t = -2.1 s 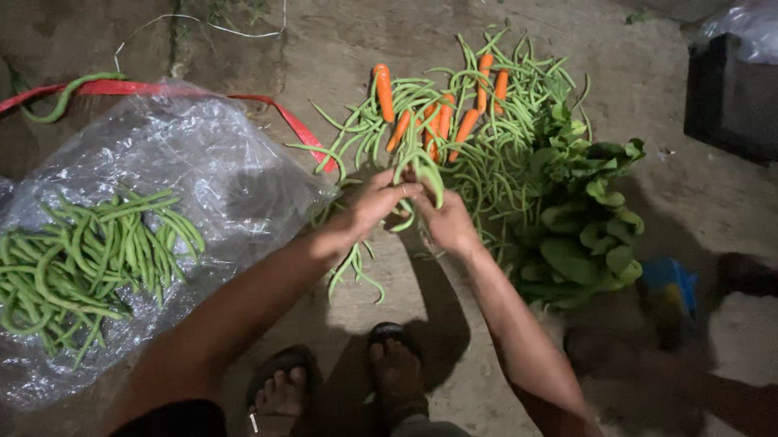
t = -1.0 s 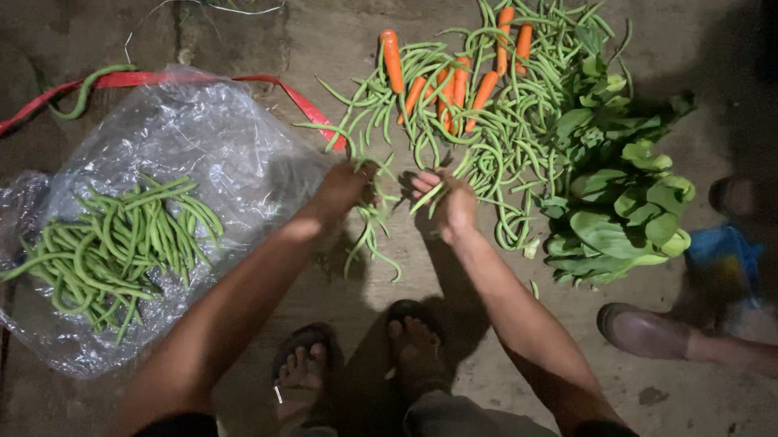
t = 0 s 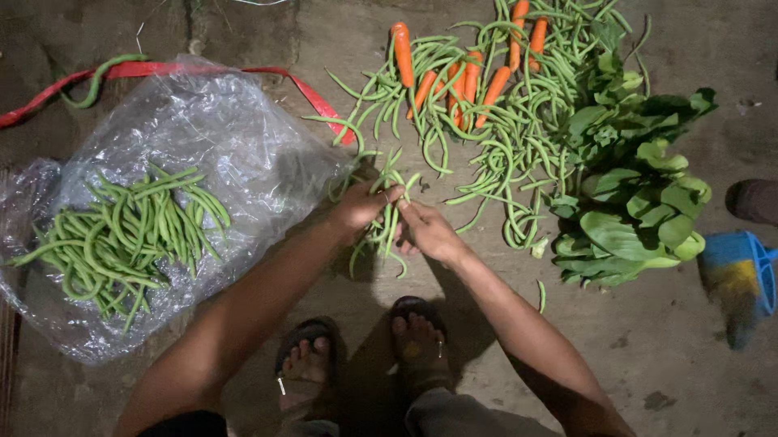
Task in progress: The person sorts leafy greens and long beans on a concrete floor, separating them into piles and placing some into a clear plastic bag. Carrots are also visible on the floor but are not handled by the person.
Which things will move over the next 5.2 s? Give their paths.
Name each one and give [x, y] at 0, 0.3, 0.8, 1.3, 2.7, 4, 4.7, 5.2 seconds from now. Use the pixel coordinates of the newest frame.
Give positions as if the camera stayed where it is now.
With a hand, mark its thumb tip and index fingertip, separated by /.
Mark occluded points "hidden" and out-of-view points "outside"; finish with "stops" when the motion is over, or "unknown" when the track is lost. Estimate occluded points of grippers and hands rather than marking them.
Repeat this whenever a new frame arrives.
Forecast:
bunch of green beans: [384, 209] [387, 211] [373, 206] [389, 215] [370, 215] [353, 254] [364, 217] [382, 188]
left hand: [398, 190]/[400, 198] [398, 202]/[401, 200] [390, 201]/[389, 192] [387, 196]/[394, 194] [371, 215]/[377, 218] [340, 259]/[335, 236] [359, 225]/[354, 203] [351, 175]/[347, 154]
right hand: [404, 203]/[390, 215] [405, 210]/[393, 218] [431, 211]/[425, 208] [408, 222]/[398, 222] [384, 260]/[378, 232] [384, 259]/[380, 251] [397, 170]/[401, 170] [384, 201]/[389, 180]

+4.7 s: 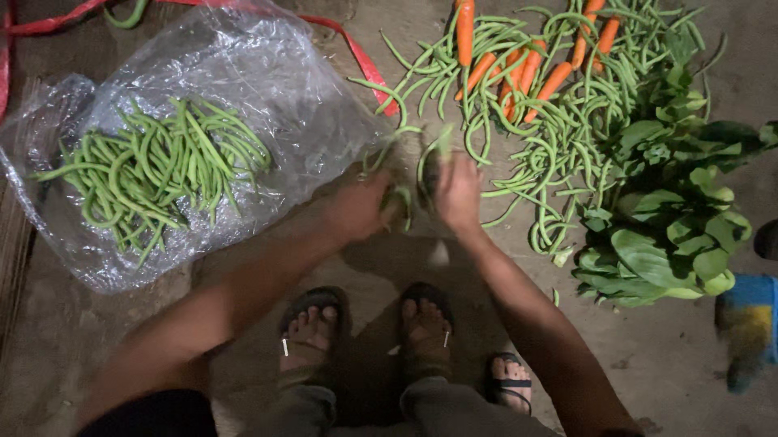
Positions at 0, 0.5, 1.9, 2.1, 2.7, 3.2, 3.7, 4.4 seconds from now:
bunch of green beans: [391, 194] [417, 167] [366, 184] [256, 157] [212, 114] stops
left hand: [384, 201]/[383, 178] [386, 149]/[386, 126] [370, 160]/[377, 158] [258, 119]/[273, 120] [260, 141]/[221, 97] [260, 164]/[252, 133] [232, 150]/[184, 114] [232, 147]/[187, 111]
right hand: [438, 151]/[441, 152] [417, 181]/[425, 161] [388, 227]/[390, 165] [394, 223]/[402, 179] [505, 119]/[510, 110] [445, 135]/[467, 88] [506, 159]/[526, 150] [441, 213]/[451, 182]

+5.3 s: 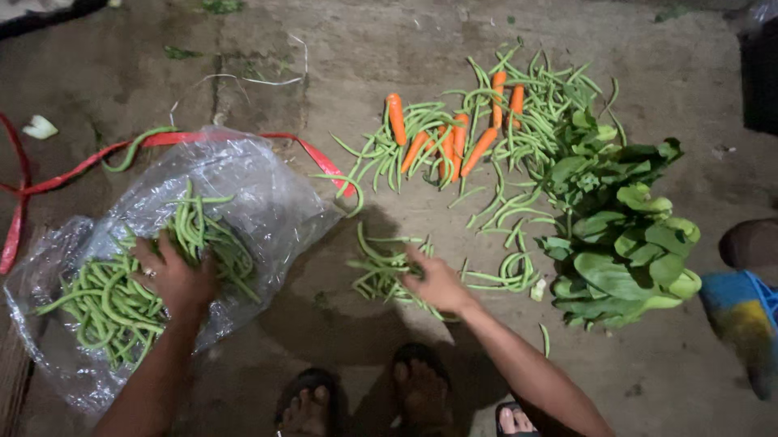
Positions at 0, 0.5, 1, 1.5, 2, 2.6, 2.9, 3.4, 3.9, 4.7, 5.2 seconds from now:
bunch of green beans: [391, 274] [403, 274] [403, 274] [392, 270] [402, 275] [403, 247] [392, 265] [352, 247] [355, 243] [355, 261] [378, 268]
left hand: [211, 250]/[162, 229] [351, 284]/[358, 258] [364, 276]/[363, 261] [365, 240]/[386, 245] [349, 264]/[356, 262] [347, 242]/[355, 240] [387, 242]/[387, 248] [365, 232]/[369, 237] [365, 227]/[366, 241] [365, 239]/[367, 241] [383, 231]/[398, 245]
right hand: [405, 268]/[409, 240] [498, 254]/[508, 253] [489, 222]/[503, 225] [406, 254]/[411, 257] [430, 275]/[428, 271] [408, 249]/[401, 250] [400, 265]/[389, 268] [446, 244]/[437, 246] [418, 270]/[404, 269] [425, 262]/[413, 261] [409, 245]/[399, 237]

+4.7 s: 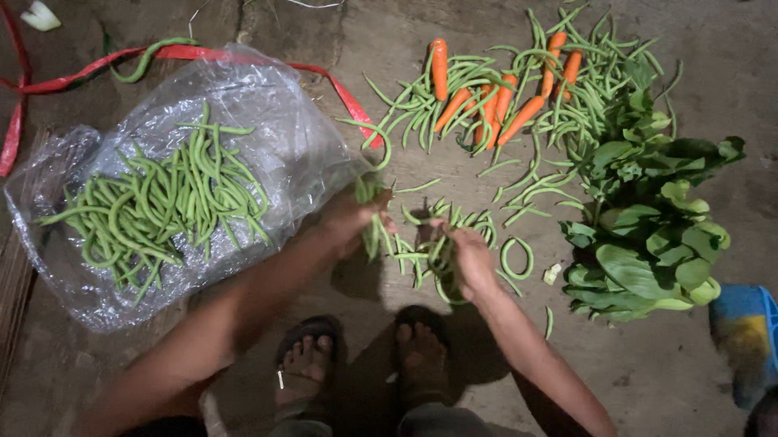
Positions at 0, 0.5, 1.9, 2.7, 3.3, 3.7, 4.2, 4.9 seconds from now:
bunch of green beans: [372, 216] [396, 227] [385, 177] [232, 166] [231, 165] hidden hidden hidden
bunch of green beans: hidden hidden hidden hidden [440, 217] [445, 195] [416, 178] [530, 214]
left hand: [385, 194]/[386, 197] [406, 189]/[418, 206] [399, 178]/[393, 167] [269, 185]/[262, 145] [383, 245]/[399, 231] [396, 201]/[397, 186] [418, 176]/[420, 162] [544, 193]/[552, 196]
right hand: [445, 228]/[432, 225] [433, 208]/[423, 198] [383, 247]/[382, 227] [485, 241]/[487, 235] [449, 222]/[450, 218] [442, 183]/[445, 172] [428, 228]/[429, 211] [546, 234]/[559, 209]

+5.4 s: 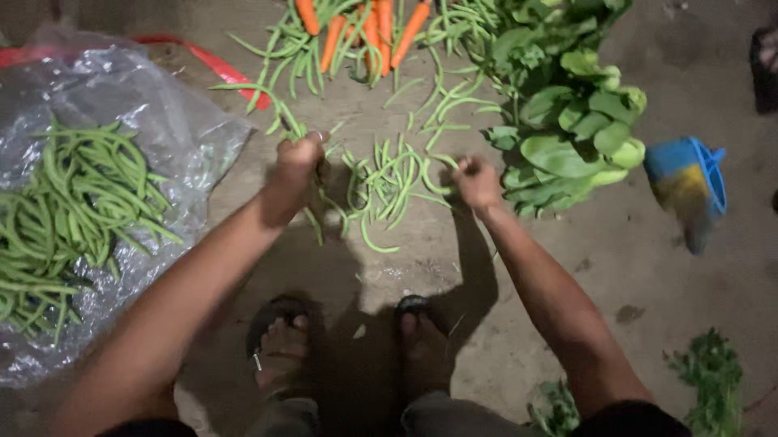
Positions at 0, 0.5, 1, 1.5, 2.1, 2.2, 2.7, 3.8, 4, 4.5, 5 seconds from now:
bunch of green beans: [304, 148] [442, 173] [338, 143] [325, 156] [359, 144] [348, 137] [343, 174] [310, 167] [315, 161] [372, 176] [369, 182]
left hand: [327, 130]/[327, 149] [450, 173]/[440, 181] [353, 135]/[350, 148] [334, 136]/[342, 145] [383, 121]/[393, 133] [362, 113]/[374, 124] [365, 171]/[366, 180] [320, 152]/[330, 160] [331, 155]/[340, 168] [384, 152]/[396, 161] [390, 164]/[405, 165]
right hand: [448, 164]/[458, 161] [479, 162]/[472, 168] [476, 196]/[481, 191] [427, 210]/[441, 193] [380, 156]/[383, 139] [388, 146]/[389, 134] [384, 198]/[390, 188] [391, 195]/[365, 177] [413, 184]/[408, 173] [403, 172]/[397, 168] [396, 174]/[403, 172]

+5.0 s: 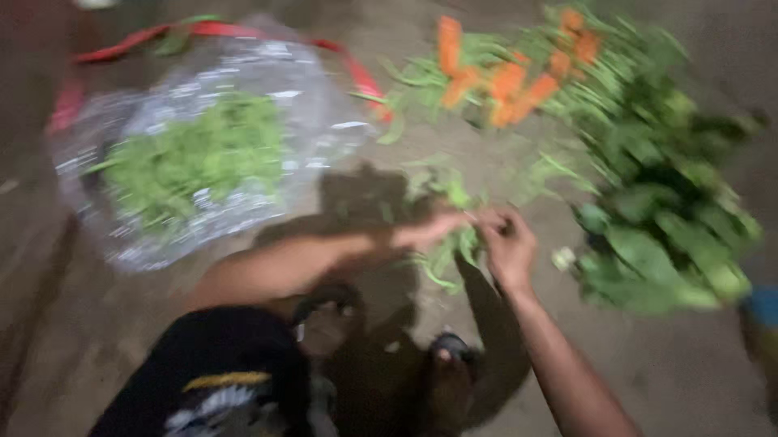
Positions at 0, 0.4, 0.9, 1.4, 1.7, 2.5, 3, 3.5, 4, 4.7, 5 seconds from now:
bunch of green beans: [457, 216] [368, 111] [288, 136] [267, 119] [288, 107] [295, 121] stops
small handful of green beans: hidden hidden hidden hidden hidden [509, 245] [517, 259] [500, 245] [521, 251] [470, 276] [465, 256]
left hand: [480, 207]/[492, 213] [391, 105]/[375, 120] [290, 112]/[293, 117] [266, 131]/[243, 104] [315, 136]/[299, 99] [405, 252]/[413, 234] [401, 266]/[418, 266] [394, 266]/[416, 255] [413, 287]/[434, 277] [362, 262]/[389, 255] [396, 241]/[387, 231]
right hand: [480, 218]/[486, 219] [489, 224]/[485, 217] [338, 141]/[334, 115] [324, 144]/[309, 111] [381, 168]/[379, 141] [517, 258]/[517, 248] [512, 282]/[517, 267] [499, 275]/[500, 255] [517, 279]/[526, 261] [480, 292]/[483, 268] [469, 277]/[468, 246]

